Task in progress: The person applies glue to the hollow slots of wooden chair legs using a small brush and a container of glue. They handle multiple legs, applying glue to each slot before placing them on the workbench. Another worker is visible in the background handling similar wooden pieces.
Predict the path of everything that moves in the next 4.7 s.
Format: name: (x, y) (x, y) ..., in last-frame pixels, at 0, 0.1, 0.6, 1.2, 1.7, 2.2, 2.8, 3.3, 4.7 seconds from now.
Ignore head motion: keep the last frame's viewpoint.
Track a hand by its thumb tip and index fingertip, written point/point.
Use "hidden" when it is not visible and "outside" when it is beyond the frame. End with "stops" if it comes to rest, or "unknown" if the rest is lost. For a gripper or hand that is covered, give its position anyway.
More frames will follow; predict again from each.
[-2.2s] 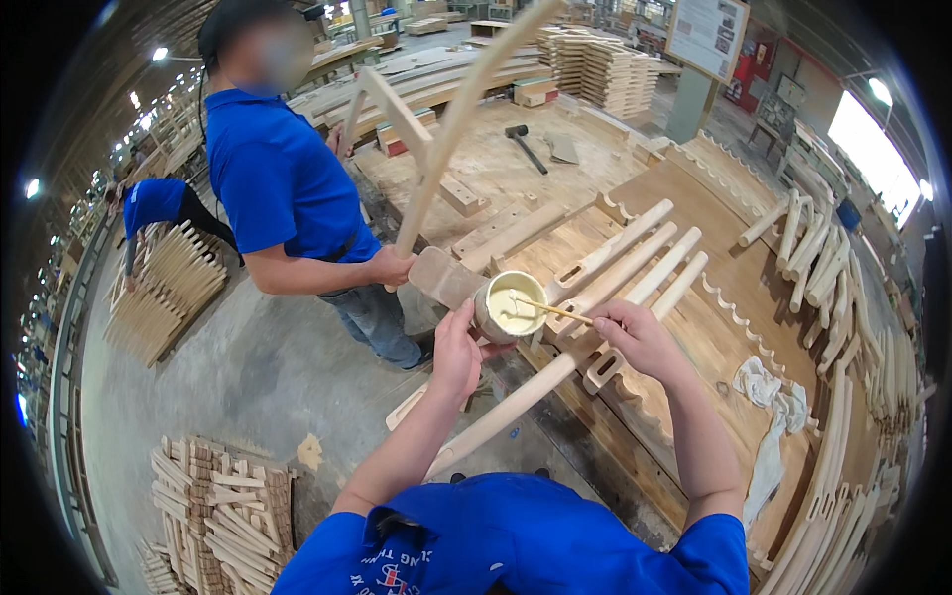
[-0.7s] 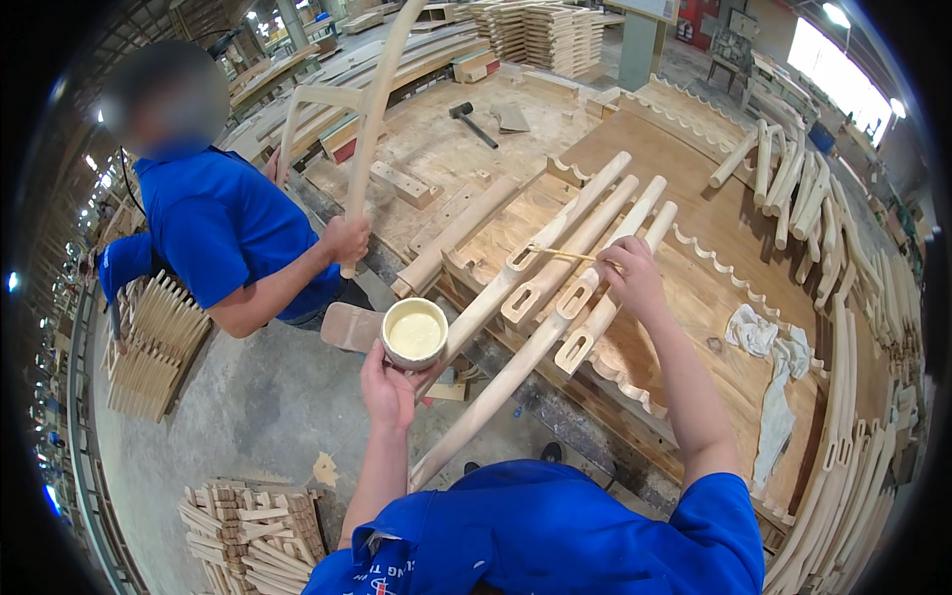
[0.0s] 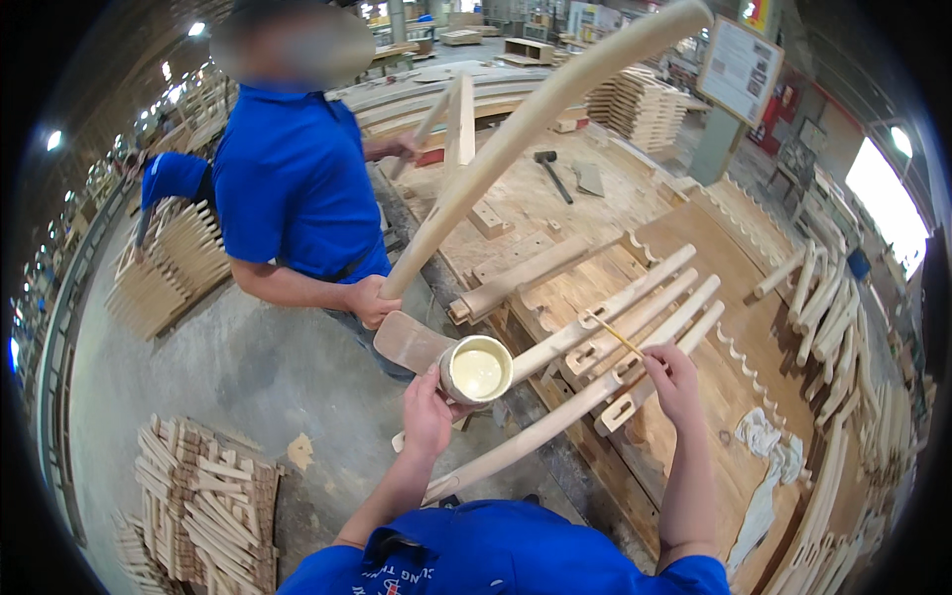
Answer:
round glue cup with brown flap: (476, 372) (470, 379) (438, 401) (425, 343) (412, 309) (409, 309) (384, 343) (392, 348) (312, 368)
thin wooden glue brush: (622, 339) (618, 342) (603, 333) (469, 337) (467, 300) (457, 274) (446, 227) (439, 214) (438, 155)
left hand: (429, 365)/(449, 360) (423, 371)/(445, 367) (398, 388)/(422, 382) (372, 343)/(390, 340) (364, 315)/(391, 300) (359, 319)/(385, 304) (340, 351)/(363, 339) (347, 354)/(371, 343) (276, 372)/(295, 353)
right hand: (645, 364)/(644, 358) (642, 371)/(640, 366) (626, 367)/(623, 360) (517, 325)/(514, 323) (511, 323)/(514, 326) (496, 297)/(492, 299) (487, 253)/(475, 236) (479, 242)/(467, 225) (458, 185)/(452, 172)

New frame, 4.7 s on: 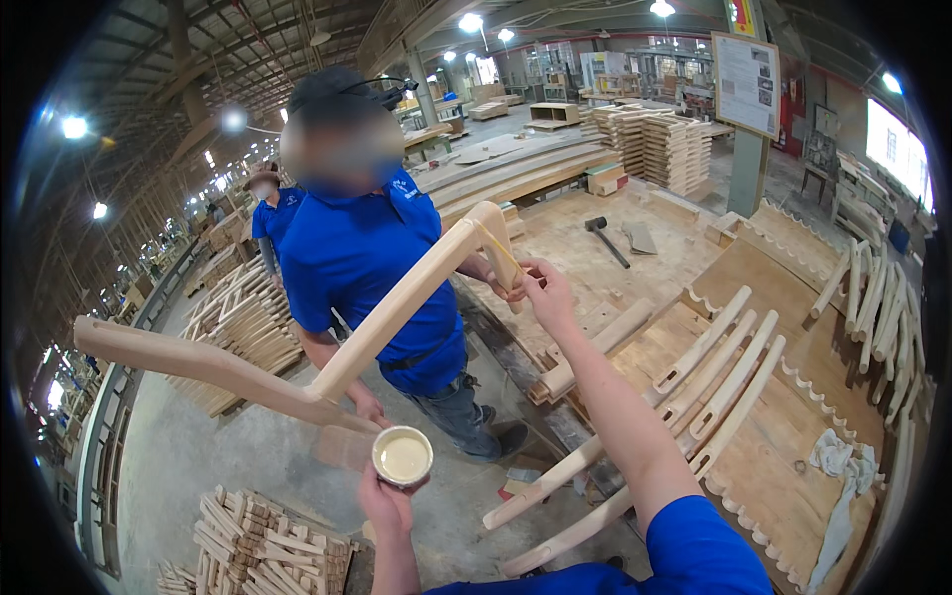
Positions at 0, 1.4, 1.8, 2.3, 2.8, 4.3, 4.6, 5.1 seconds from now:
round glue cup with brown flap: (402, 457) (396, 494) (399, 495) (401, 498) (423, 485) (640, 415) (658, 411) (611, 475)
thin wooden glue brush: (503, 248) (486, 265) (488, 260) (497, 245) (523, 188) (697, 415) (703, 415) (739, 402)
left hand: (366, 462)/(384, 443) (365, 500)/(383, 486) (369, 499)/(386, 485) (370, 501)/(390, 487) (389, 491)/(412, 479) (601, 401)/(620, 405) (620, 396)/(637, 400) (580, 450)/(597, 450)
right hand: (526, 276)/(518, 263) (492, 291)/(494, 281) (500, 286)/(500, 278) (527, 266)/(524, 256) (556, 208)/(553, 204) (727, 423)/(730, 422) (733, 414)/(731, 425) (767, 386)/(772, 389)

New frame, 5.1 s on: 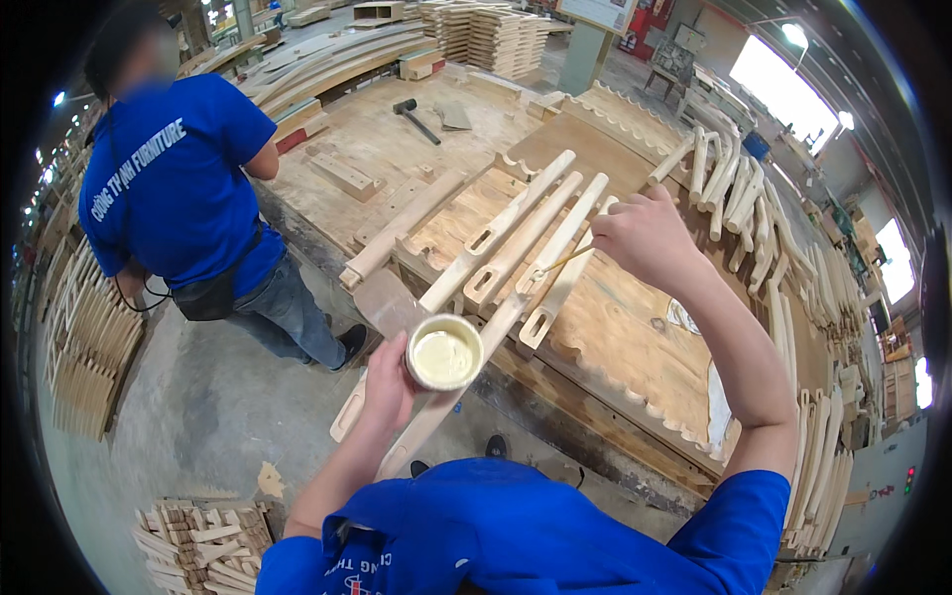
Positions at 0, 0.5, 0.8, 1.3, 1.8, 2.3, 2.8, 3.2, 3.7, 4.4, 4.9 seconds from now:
round glue cup with brown flap: (443, 354) (459, 392) (455, 391) (456, 391) (462, 341) (481, 306) (500, 291) (434, 312) (402, 336) (408, 344) (402, 348)
thin wooden glue brush: (570, 256) (545, 265) (534, 276) (534, 268) (542, 294) (546, 302) (546, 301) (566, 286) (560, 287) (550, 303) (564, 290)
left hand: (400, 333)/(421, 330) (417, 363)/(439, 366) (418, 363)/(438, 367) (417, 364)/(437, 367) (413, 325)/(425, 334) (431, 293)/(452, 296) (452, 280)/(470, 283) (386, 309)/(409, 301) (361, 337)/(386, 327) (365, 342)/(390, 333) (359, 350)/(384, 335)
right hand: (600, 238)/(608, 242) (570, 250)/(574, 256) (554, 255)/(561, 262) (553, 244)/(560, 251) (601, 283)/(611, 285) (588, 304)/(591, 302) (580, 315)/(580, 314) (593, 302)/(591, 298) (590, 300)/(589, 296) (583, 312)/(581, 307) (593, 311)/(590, 306)

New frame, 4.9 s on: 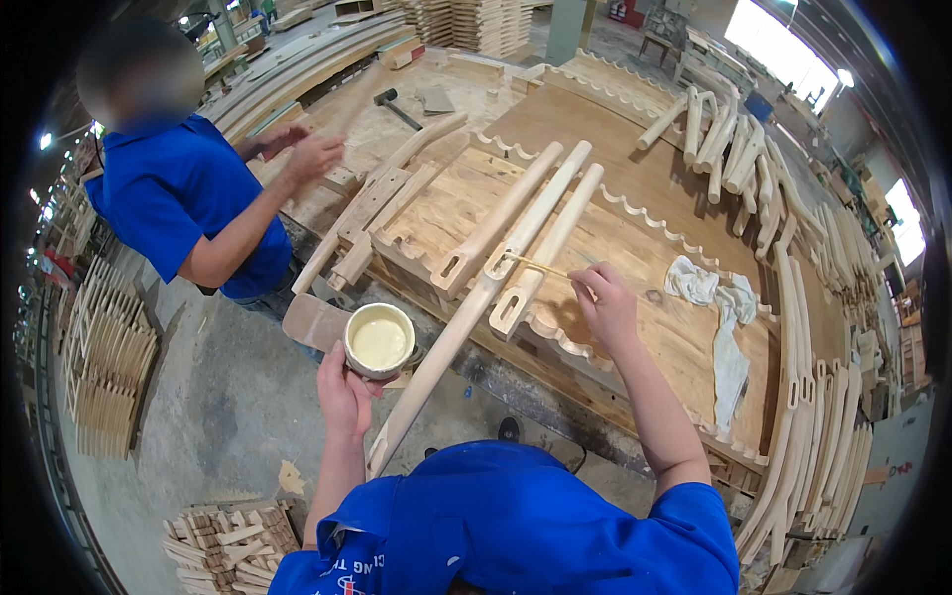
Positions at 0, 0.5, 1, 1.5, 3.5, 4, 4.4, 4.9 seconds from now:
round glue cup with brown flap: (379, 341) (376, 341) (378, 341) (416, 319) (465, 314) (431, 327) (454, 353) (409, 344)
thin wooden glue brush: (543, 268) (533, 279) (544, 259) (487, 304) (509, 301) (542, 286) (517, 294) (515, 320)
left hand: (336, 346)/(361, 329) (335, 347)/(359, 331) (337, 346)/(361, 330) (362, 317)/(381, 320) (415, 305)/(436, 309) (382, 321)/(406, 315) (403, 335)/(432, 328) (369, 342)/(398, 327)
right hand: (576, 288)/(573, 283) (571, 288)/(568, 283) (577, 280)/(576, 274) (550, 294)/(545, 291) (550, 302)/(561, 302) (583, 265)/(592, 264) (543, 276)/(549, 276) (530, 278)/(535, 279)

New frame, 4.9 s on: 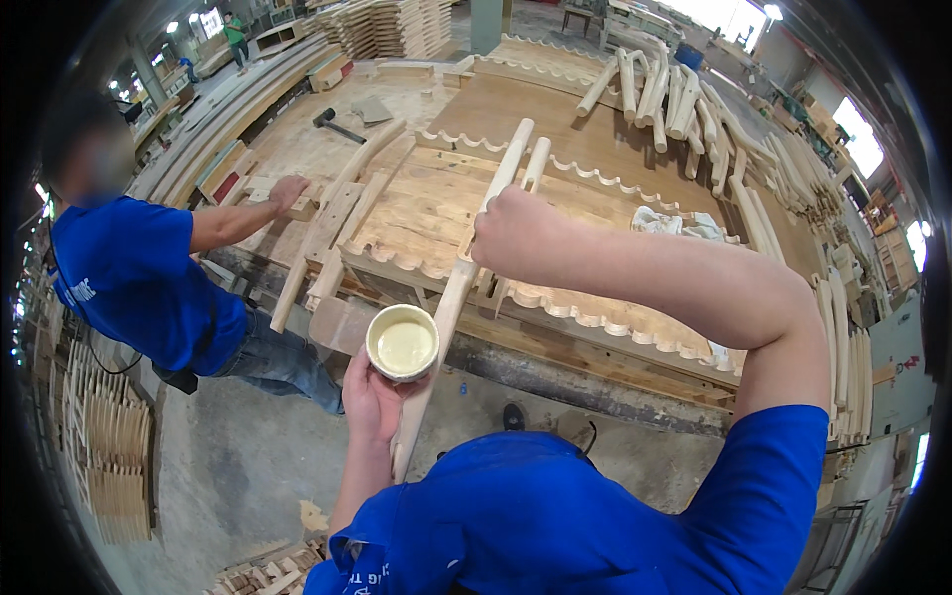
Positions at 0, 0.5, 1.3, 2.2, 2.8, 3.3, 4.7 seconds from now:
round glue cup with brown flap: (402, 344) (399, 352) (385, 357) (372, 365) (366, 371) (373, 364) (448, 314)
thin wooden glue brush: (500, 295) (497, 279) (493, 278) (539, 282) (532, 282) (536, 292) (534, 294)
left hand: (362, 350)/(387, 330) (358, 360)/(380, 340) (342, 364)/(365, 343) (334, 373)/(357, 355) (330, 378)/(353, 359) (335, 371)/(359, 352) (398, 312)/(414, 313)
right hand: (506, 251)/(511, 251) (508, 240)/(513, 242) (494, 235)/(498, 233) (571, 279)/(581, 286) (567, 295)/(574, 292) (573, 307)/(575, 305) (566, 310)/(565, 303)

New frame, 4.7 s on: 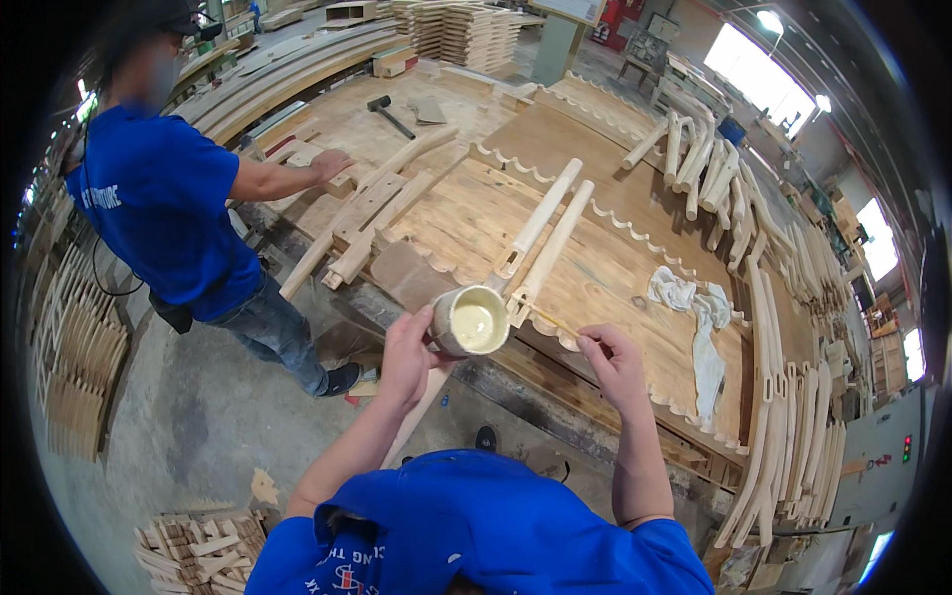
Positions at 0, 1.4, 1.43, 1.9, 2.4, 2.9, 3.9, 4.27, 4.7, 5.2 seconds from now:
round glue cup with brown flap: (472, 321) (405, 349) (406, 349) (398, 350) (390, 350) (386, 351) stops
thin wooden glue brush: (555, 323) (545, 322) (545, 321) (549, 327) (555, 329) (544, 335) (540, 333) (550, 303) (554, 307) (542, 322)
left hand: (426, 307)/(438, 313) (359, 342)/(383, 335) (358, 342)/(383, 335) (352, 342)/(378, 334) (348, 343)/(373, 333) (343, 347)/(369, 337) stops
right hand: (581, 344)/(581, 337) (581, 328)/(584, 327) (581, 329)/(584, 327) (585, 339)/(587, 335) (588, 351)/(587, 344) (579, 356)/(577, 347) (576, 349)/(576, 345) (581, 322)/(583, 318) (585, 330)/(584, 324) (573, 346)/(573, 339)

